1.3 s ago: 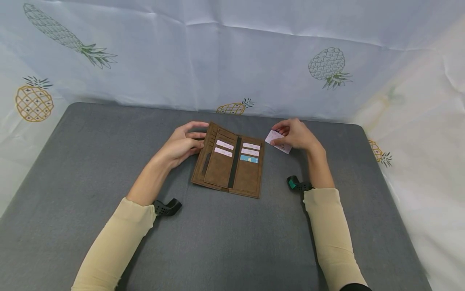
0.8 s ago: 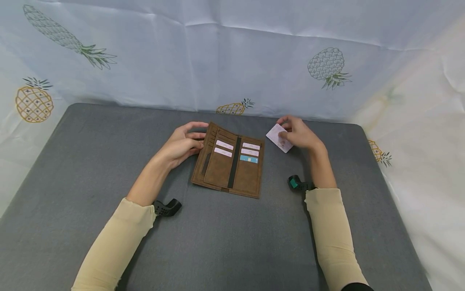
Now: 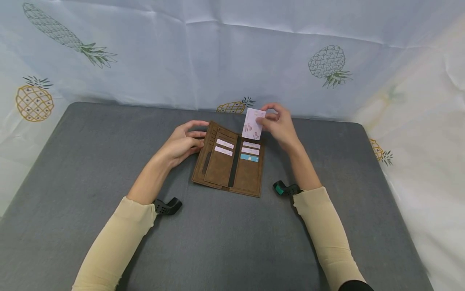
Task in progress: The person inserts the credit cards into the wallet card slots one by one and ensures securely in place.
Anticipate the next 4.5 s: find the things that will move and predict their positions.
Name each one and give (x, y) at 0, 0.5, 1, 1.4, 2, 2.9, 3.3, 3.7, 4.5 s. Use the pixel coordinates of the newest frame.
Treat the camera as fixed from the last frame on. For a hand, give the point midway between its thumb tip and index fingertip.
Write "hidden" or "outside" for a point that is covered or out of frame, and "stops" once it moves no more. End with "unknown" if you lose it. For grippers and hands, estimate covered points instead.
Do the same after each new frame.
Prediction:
pale pink card: (254, 124) (237, 125) (234, 128) (232, 130) (231, 134) (228, 140) stops
right hand: (259, 115) (248, 120) (244, 123) (240, 126) (239, 131) (233, 142) (233, 143) (233, 143) (241, 137)

